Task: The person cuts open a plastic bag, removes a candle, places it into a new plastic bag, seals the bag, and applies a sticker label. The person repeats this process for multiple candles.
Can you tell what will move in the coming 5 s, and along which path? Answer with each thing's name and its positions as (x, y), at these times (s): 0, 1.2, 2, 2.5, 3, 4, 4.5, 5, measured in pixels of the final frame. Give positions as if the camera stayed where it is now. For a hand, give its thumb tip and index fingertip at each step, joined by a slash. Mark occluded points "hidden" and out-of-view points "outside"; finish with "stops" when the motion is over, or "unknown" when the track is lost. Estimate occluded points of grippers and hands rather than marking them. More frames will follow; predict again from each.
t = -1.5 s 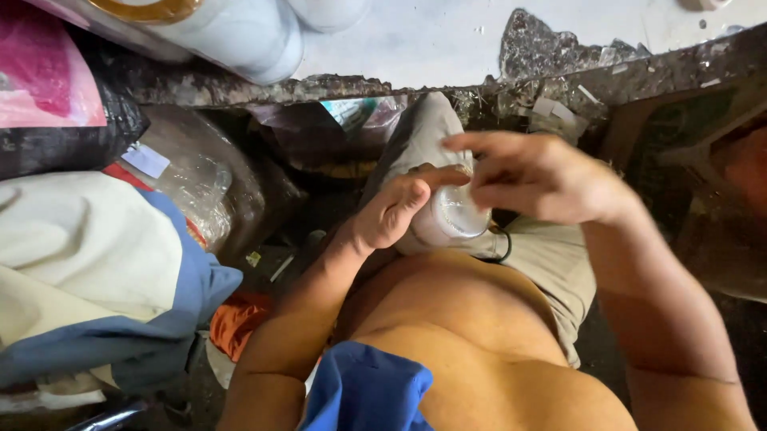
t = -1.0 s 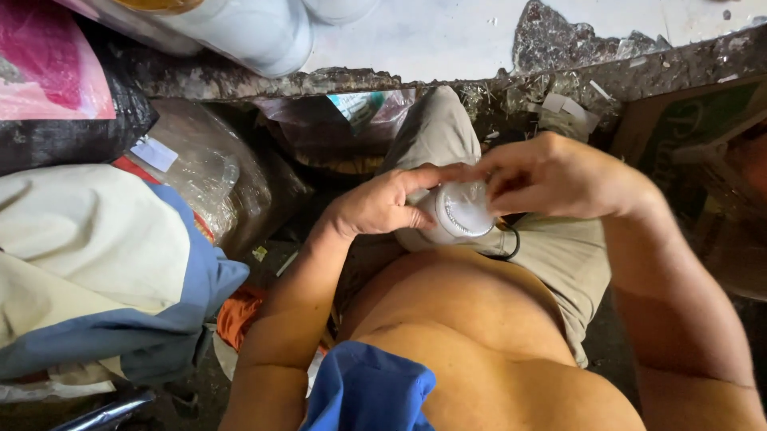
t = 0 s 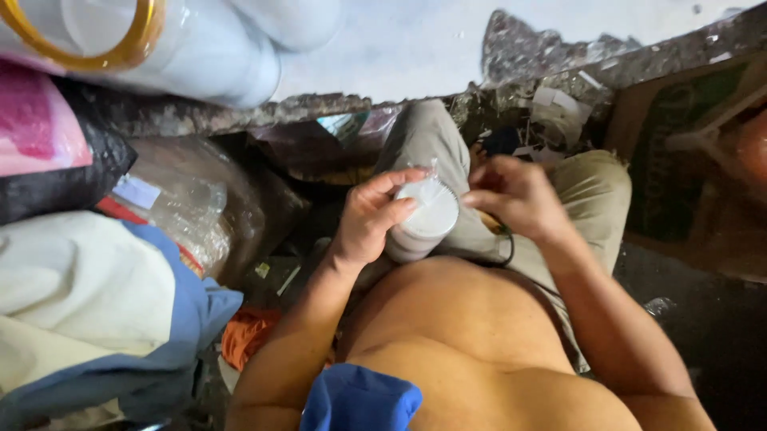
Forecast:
white candle in glass jar: (421, 220) (420, 221) (425, 234) (416, 224) (419, 232) (424, 229) (401, 232) (401, 230)
white-handled scissors: hidden hidden outside (538, 196) (487, 233) outside outside outside
clear plastic wrap piece: (425, 201) (424, 199) (430, 218) (416, 200) (427, 222) (428, 218) (401, 225) (401, 222)
left hand: (416, 202)/(422, 169) (410, 206)/(417, 173) (413, 253)/(430, 189) (425, 211)/(418, 204) (426, 214)/(424, 219) (430, 219)/(451, 182) (401, 217)/(400, 212) (402, 266)/(404, 229)
right hand: (460, 205)/(470, 183) (632, 137)/(633, 149) outside (556, 240)/(548, 194) (513, 262)/(493, 209) (675, 54)/outside outside outside

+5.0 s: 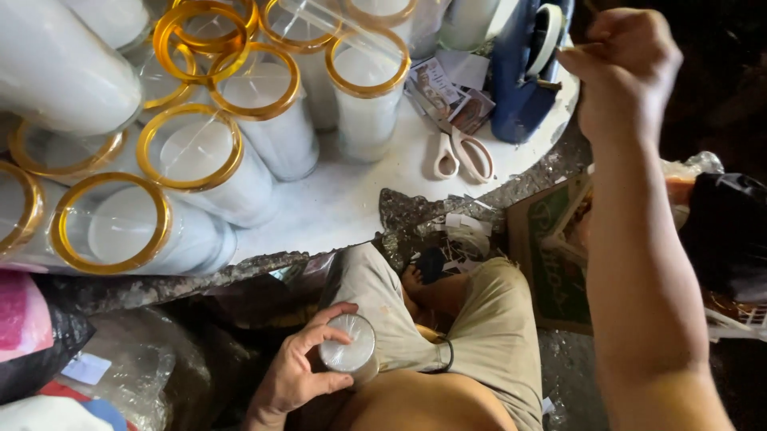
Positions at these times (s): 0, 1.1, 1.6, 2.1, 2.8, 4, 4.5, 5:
white candle in glass jar: (348, 348) (362, 320) (369, 324) (375, 328) (367, 330) (361, 321) (369, 322) (371, 327)
clear plastic wrap piece: (346, 341) (364, 311) (370, 314) (376, 322) (368, 321) (366, 313) (373, 313) (375, 319)
left hand: (353, 382)/(350, 347) (386, 347)/(365, 311) (387, 348)/(375, 311) (381, 327)/(370, 301) (365, 347)/(363, 298) (383, 355)/(347, 285) (394, 353)/(342, 285) (392, 352)/(340, 292)
right hand: (562, 48)/(601, 31) (479, 233)/(473, 221) (392, 295)/(402, 249) (377, 284)/(394, 260) (373, 340)/(355, 300) (386, 328)/(383, 322) (386, 330)/(385, 325) (414, 298)/(420, 320)

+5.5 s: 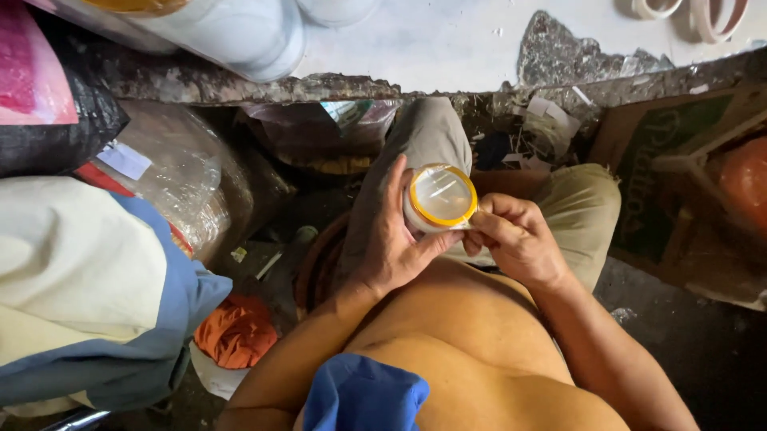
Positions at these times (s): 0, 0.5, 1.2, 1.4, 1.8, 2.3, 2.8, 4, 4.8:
white candle in glass jar: (436, 204) (427, 192) (422, 220) (420, 220) (426, 219) (426, 219) (442, 206) (437, 211) (460, 227)
gold ring rim: (442, 195) (430, 179) (442, 179) (442, 179) (449, 177) (450, 179) (462, 182) (461, 181) (471, 225)
clear plastic wrap piece: (442, 195) (430, 179) (442, 179) (442, 179) (449, 177) (450, 179) (462, 182) (461, 181) (470, 225)
left hand: (459, 235)/(403, 159) (461, 203)/(390, 139) (451, 209)/(424, 138) (451, 205)/(425, 135) (455, 205)/(434, 137) (456, 204)/(437, 137) (481, 213)/(448, 137) (467, 208)/(446, 129) (444, 271)/(480, 159)
right hand: (474, 217)/(475, 227) (456, 205)/(453, 219) outside outside outside outside (492, 200)/(495, 170) (479, 215)/(496, 202) (475, 222)/(490, 171)

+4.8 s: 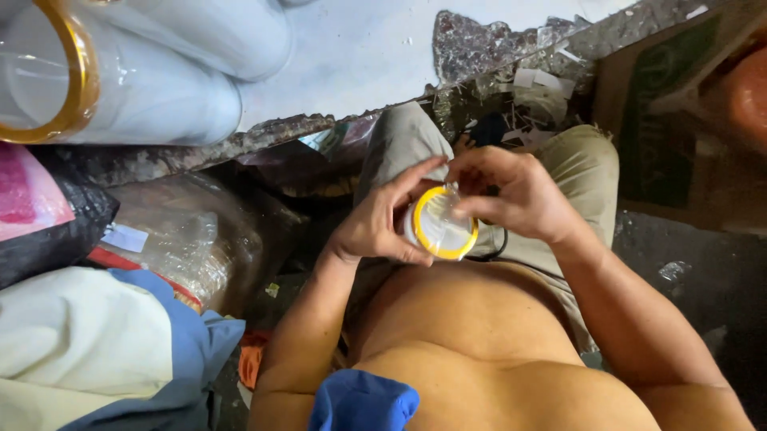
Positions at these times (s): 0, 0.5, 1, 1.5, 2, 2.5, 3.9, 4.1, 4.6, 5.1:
white candle in glass jar: (436, 226) (419, 221) (398, 214) (383, 211) (390, 221) (400, 226) (398, 229) (400, 229) (412, 218) (411, 220)
gold ring rim: (445, 223) (420, 216) (398, 208) (377, 193) (394, 181) (407, 182) (409, 187) (412, 186) (425, 182) (422, 187)
clear plastic wrap piece: (445, 223) (420, 216) (402, 209) (377, 193) (394, 181) (407, 182) (409, 187) (412, 186) (425, 182) (424, 186)
left hand: (429, 271)/(442, 157) (440, 252)/(412, 159) (438, 235)/(416, 175) (405, 225)/(339, 167) (418, 204)/(375, 142) (423, 204)/(383, 142) (428, 205)/(389, 146) (431, 207)/(391, 146) (441, 202)/(403, 141) (447, 208)/(403, 143)
right hand: (447, 219)/(450, 167) (460, 183)/(456, 176) (437, 194)/(438, 210) (422, 200)/(426, 215) (426, 196)/(439, 188) outside outside outside (553, 183)/(541, 117) (426, 197)/(428, 173)

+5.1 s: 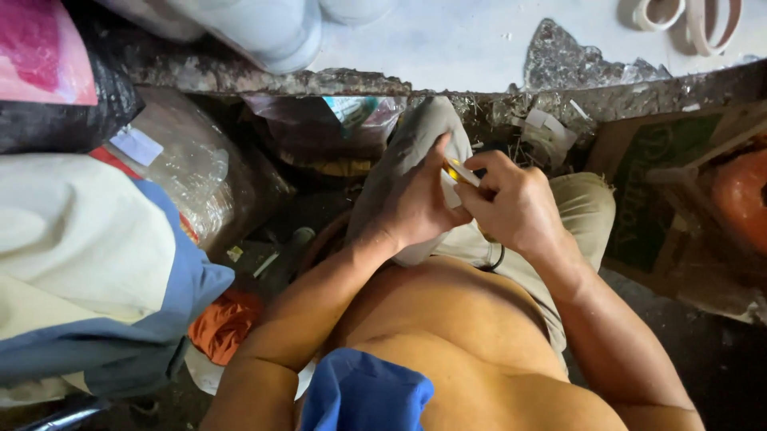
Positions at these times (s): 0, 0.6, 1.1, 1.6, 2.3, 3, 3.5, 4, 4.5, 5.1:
white candle in glass jar: (439, 210) (445, 204) (444, 205) (541, 204) outside outside outside stops
gold ring rim: (464, 178) (472, 172) (471, 168) (569, 189) outside outside outside stops
clear plastic wrap piece: (464, 178) (472, 172) (471, 168) (569, 189) outside outside outside stops
left hand: (477, 207)/(448, 133) (474, 203)/(451, 124) (459, 206)/(448, 138) (494, 267)/(483, 84) (488, 59)/outside (505, 2)/outside outside outside (545, 14)/outside (569, 112)/(584, 64)
right hand: (460, 190)/(469, 168) (479, 212)/(486, 200) (466, 198)/(484, 185) (463, 204)/(471, 193) (468, 203)/(466, 188) (456, 209)/(453, 194) (465, 203)/(463, 189) (733, 70)/outside outside (638, 147)/(623, 141)

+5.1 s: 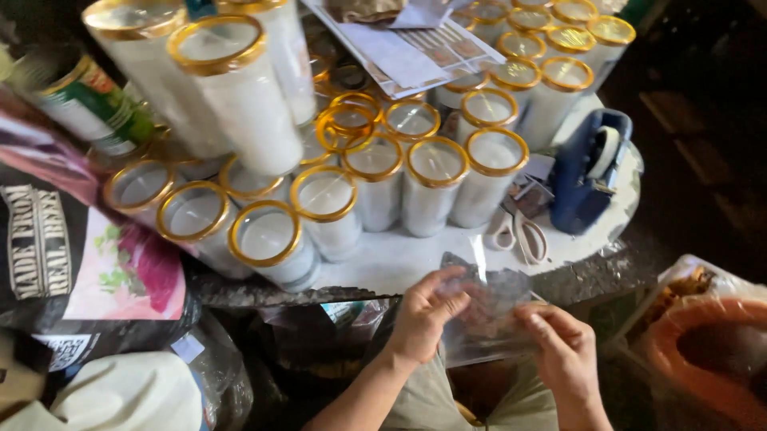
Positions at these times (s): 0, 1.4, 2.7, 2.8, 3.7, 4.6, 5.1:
white-handled scissors: (515, 223) (515, 223) (519, 225) (526, 230) (506, 394) (500, 395) (499, 390)
clear plastic bag: (485, 314) (487, 343) (442, 323) (437, 324) (433, 327) (429, 332) (430, 335)
left hand: (465, 299)/(467, 273) (455, 285)/(453, 274) (419, 289)/(419, 292) (415, 287)/(416, 289) (415, 288)/(419, 291) (418, 295)/(422, 299) (421, 299)/(425, 302)
right hand: (529, 317)/(520, 315) (649, 347)/(566, 298) (515, 248)/(537, 240) (523, 253)/(533, 238) outside/(508, 395) outside/(506, 401) outside/(502, 395)

